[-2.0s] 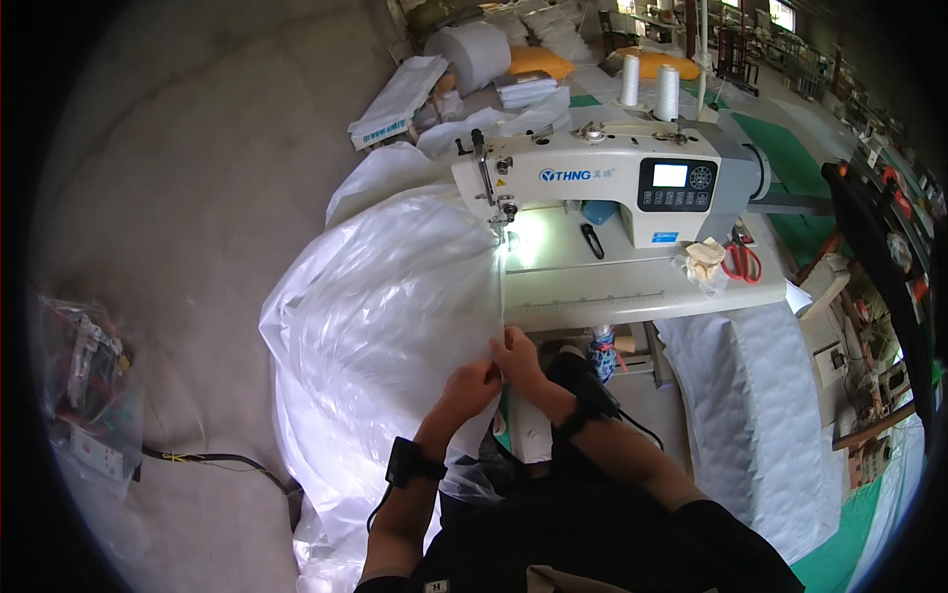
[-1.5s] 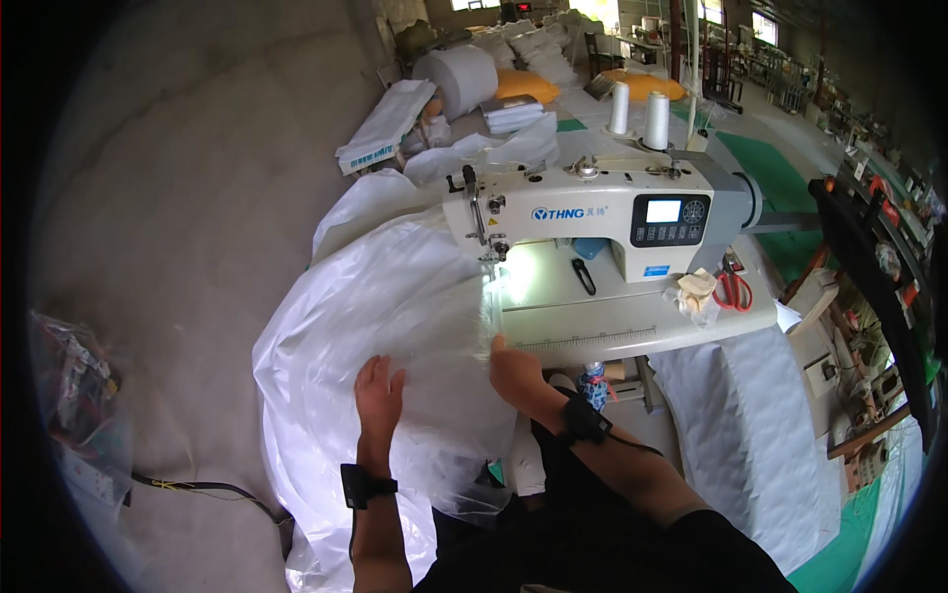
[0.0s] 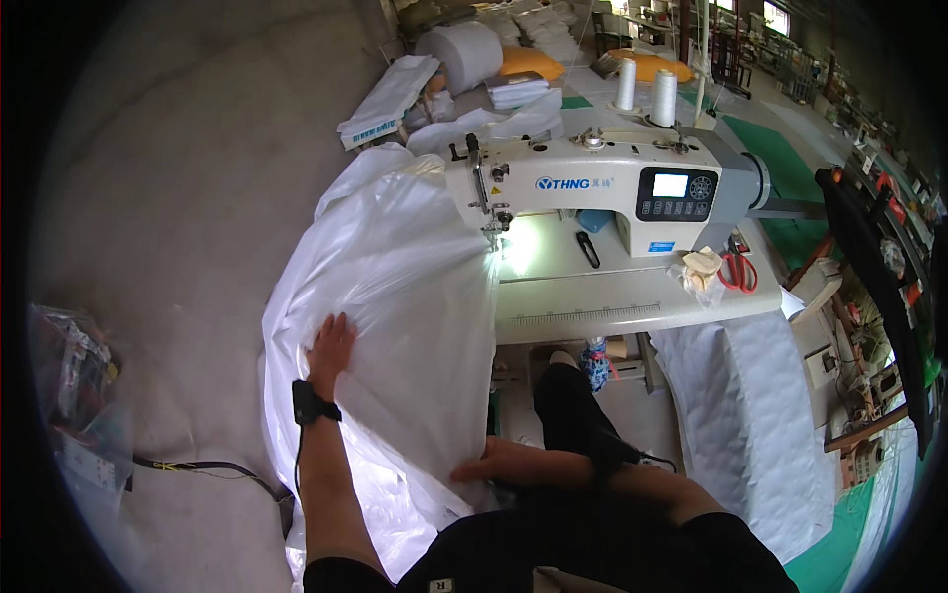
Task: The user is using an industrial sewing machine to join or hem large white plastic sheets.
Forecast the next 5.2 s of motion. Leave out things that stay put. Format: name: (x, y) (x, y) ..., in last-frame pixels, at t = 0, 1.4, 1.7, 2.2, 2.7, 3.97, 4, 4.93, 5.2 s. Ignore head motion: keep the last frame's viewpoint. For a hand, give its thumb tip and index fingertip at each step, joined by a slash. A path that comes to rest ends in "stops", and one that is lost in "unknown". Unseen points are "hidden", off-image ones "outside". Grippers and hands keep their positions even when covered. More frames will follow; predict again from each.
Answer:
translucent plastic sheet with white panel: (393, 319) (396, 321) (399, 303) (407, 282) (419, 275) (405, 334) (390, 341) (410, 315) (410, 313)
left hand: (355, 334)/(342, 317) (489, 391)/(481, 388) (399, 341)/(386, 322) (395, 294)/(384, 278) (412, 303)/(397, 283) (255, 424)/(263, 422) (253, 431)/(261, 431) (512, 404)/(500, 402) (526, 444)/(521, 443)
right hand: (461, 467)/(458, 465) (506, 350)/(513, 326) (501, 336)/(506, 305) (499, 288)/(505, 264) (510, 392)/(508, 395) (523, 398)/(520, 400) (508, 397)/(512, 392) (521, 402)/(509, 400) (515, 406)/(503, 402)

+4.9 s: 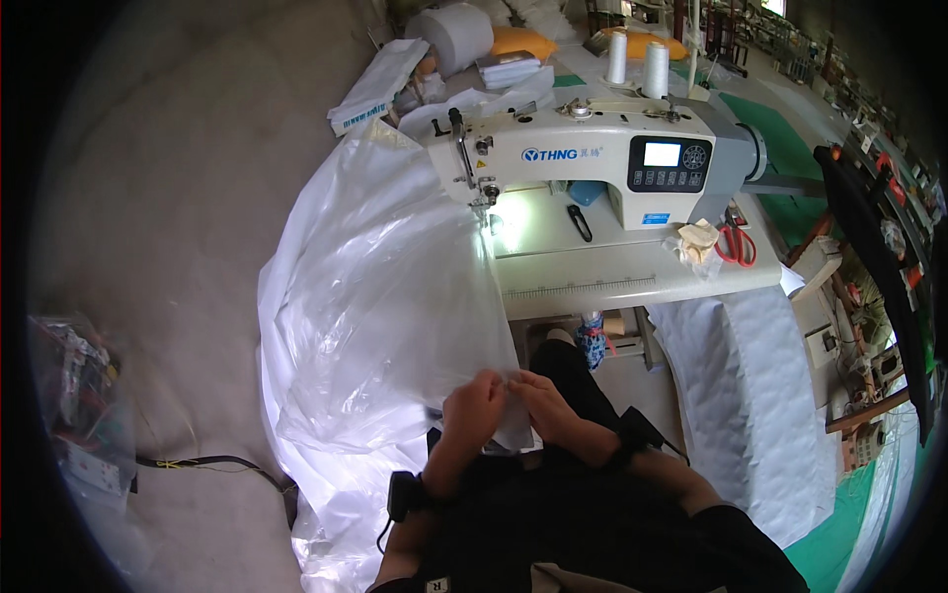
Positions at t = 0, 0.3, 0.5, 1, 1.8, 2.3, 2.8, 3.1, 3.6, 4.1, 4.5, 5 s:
translucent plastic sheet with white panel: (393, 296) (393, 295) (386, 291) (391, 276) (384, 236) (389, 226) (385, 231) (359, 248) (360, 230) (365, 237) (352, 241) (366, 239)
left hand: (500, 383)/(489, 382) (517, 424)/(512, 423) (524, 472)/(527, 461) (317, 363)/(330, 344) (347, 273)/(353, 265) (366, 287)/(365, 281) (384, 379)/(371, 377) (441, 334)/(430, 308) (377, 256)/(373, 256) (392, 331)/(394, 327) (468, 263)/(464, 246) (497, 276)/(500, 266)
right hand: (510, 380)/(498, 379) (505, 384)/(492, 381) (504, 389)/(497, 365) (498, 347)/(486, 328) (497, 290)/(503, 258) (506, 260)/(506, 246) (516, 263)/(513, 268) (494, 256)/(493, 257) (489, 219)/(488, 220) (496, 267)/(495, 257) (488, 264)/(504, 248) (511, 256)/(509, 251)

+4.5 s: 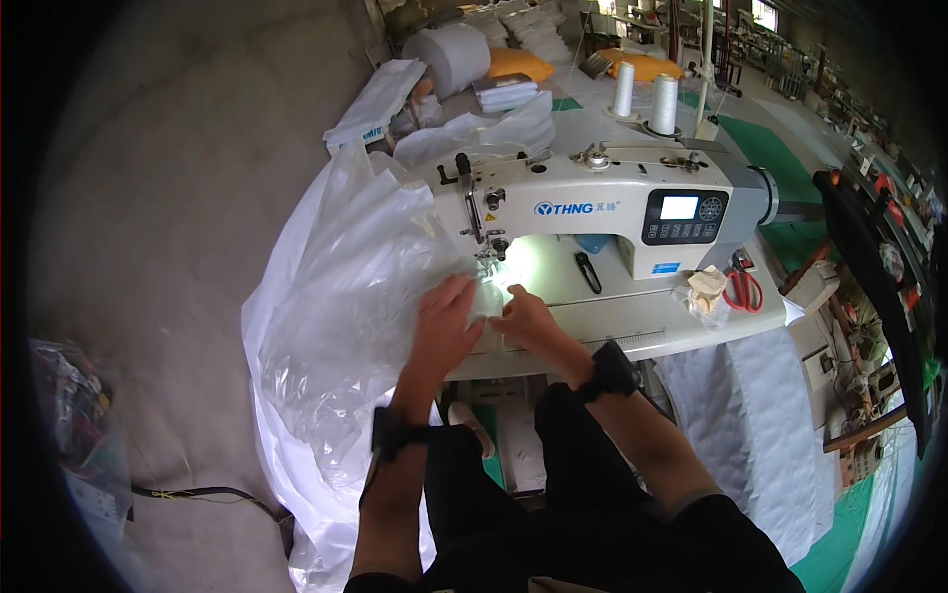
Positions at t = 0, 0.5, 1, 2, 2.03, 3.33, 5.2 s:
translucent plastic sheet with white panel: (355, 289) (377, 281) (373, 270) (350, 246) (352, 245) (379, 408) (451, 371)
left hand: (479, 318)/(475, 300) (507, 328)/(510, 317) (442, 368)/(435, 340) (398, 289)/(385, 275) (400, 288)/(386, 275) (341, 398)/(299, 389) (402, 341)/(395, 328)
right hand: (498, 315)/(514, 296) (522, 306)/(518, 299) (511, 316)/(515, 295) (497, 306)/(497, 300) (498, 308)/(497, 302) (552, 487)/(540, 463) (731, 484)/(733, 483)

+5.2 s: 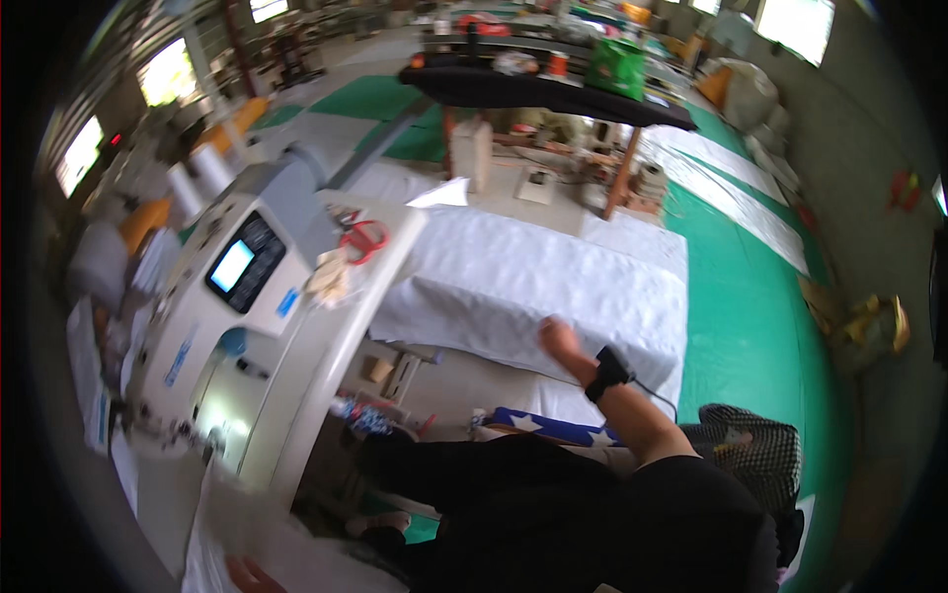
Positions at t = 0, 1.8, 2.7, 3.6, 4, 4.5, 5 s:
translucent plastic sheet with white panel: (274, 549) (286, 512) stops
white woven plastic sheet: (533, 282) (494, 323) (130, 542) outside outside outside outside
white woven plastic sheet: hidden (591, 274) (490, 269) (471, 315) stops
left hand: (245, 564)/(235, 562) (386, 381)/(383, 370) unknown
right hand: (534, 339)/(536, 335) (437, 446)/(421, 415) (568, 227)/(569, 224) (370, 347)/(353, 339) (220, 576)/(229, 577) (300, 580)/(300, 571) (316, 580)/(323, 573)

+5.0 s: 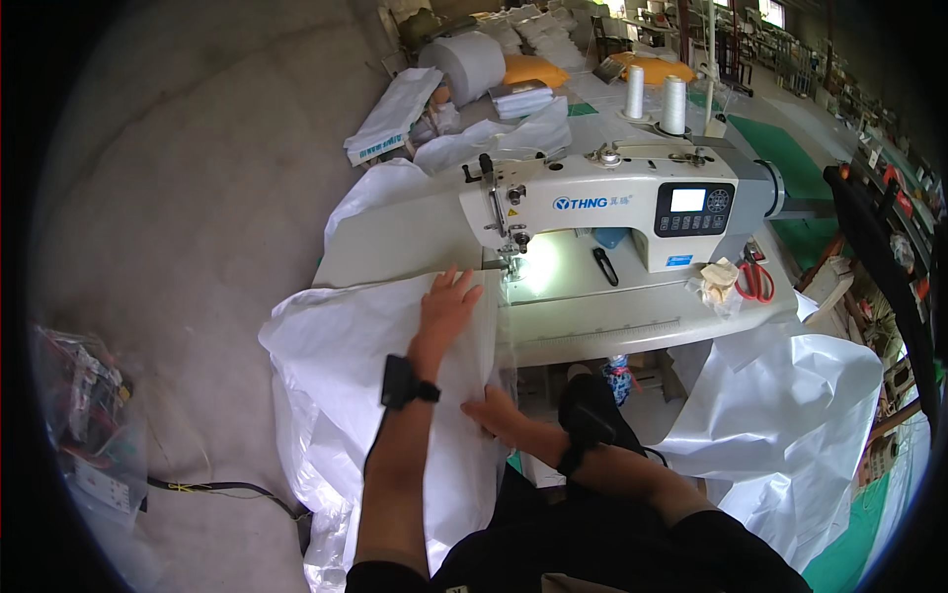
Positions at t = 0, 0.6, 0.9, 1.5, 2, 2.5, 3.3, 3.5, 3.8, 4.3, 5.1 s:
translucent plastic sheet with white panel: (505, 348) (505, 348) (505, 348) (525, 361) (541, 374) (543, 413) (552, 398) hidden hidden hidden hidden
white woven plastic sheet: (370, 400) (385, 381) (381, 379) (383, 379) (393, 390) (391, 384) (393, 386) (392, 384) (395, 373) (400, 369) (400, 361)
left hand: (480, 295)/(472, 275) (500, 291)/(495, 271) (501, 292)/(499, 273) (497, 285)/(490, 277) (510, 270)/(508, 275) (512, 275)/(511, 282) (522, 267)/(521, 273) (516, 273)/(509, 283) (520, 277)/(511, 279) (524, 296)/(525, 279) (519, 291)/(519, 279)
right hand: (461, 404)/(470, 407) (487, 404)/(493, 422) (487, 401)/(500, 386) (537, 421)/(548, 415) (514, 283)/(512, 294) (517, 311)/(518, 281) (522, 286)/(519, 295) (517, 301)/(521, 306) (522, 316)/(525, 297) (521, 318)/(526, 295) (519, 317)/(521, 304)

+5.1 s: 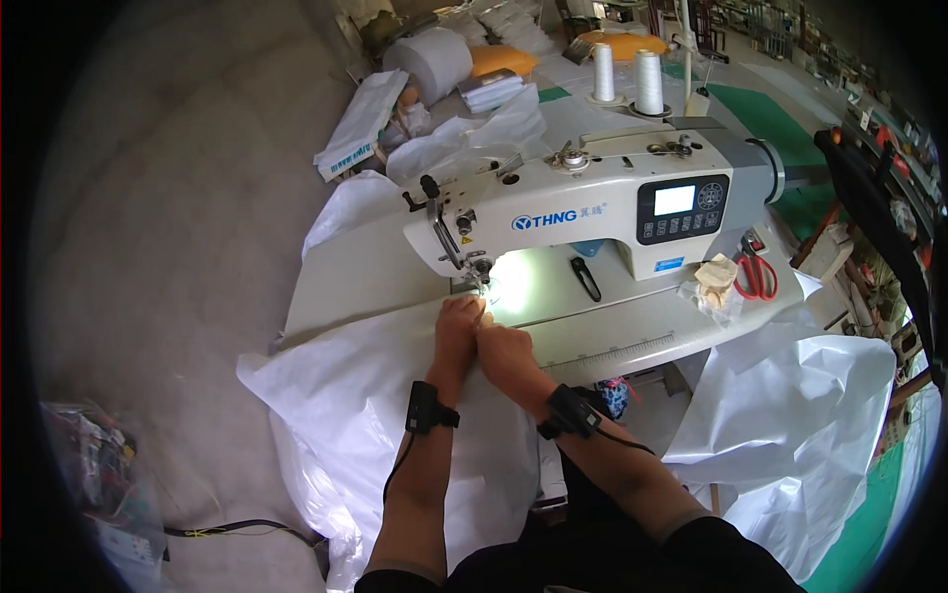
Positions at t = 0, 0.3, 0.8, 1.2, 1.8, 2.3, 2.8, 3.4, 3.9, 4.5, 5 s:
white woven plastic sheet: (370, 408) (367, 410) (377, 409) (377, 403) (382, 407) (377, 417) (374, 398) (396, 396) (352, 339) (382, 411) (381, 421)
left hand: (485, 317)/(484, 303) (479, 314)/(483, 299) (493, 320)/(490, 309) (489, 316)/(488, 306) (497, 320)/(490, 307) (492, 334)/(486, 320) (487, 312)/(488, 298) (422, 358)/(411, 343) (403, 314)/(409, 296) (406, 402)/(390, 375) (428, 427)/(405, 398)
right hand: (489, 345)/(490, 329) (490, 351)/(492, 332) (501, 361)/(504, 361) (503, 267)/(497, 266) (499, 257)/(502, 276) (499, 267)/(502, 277) (503, 318)/(504, 318) (500, 482)/(495, 445) (401, 555)/(395, 549) (446, 572)/(447, 562) (526, 541)/(506, 536)

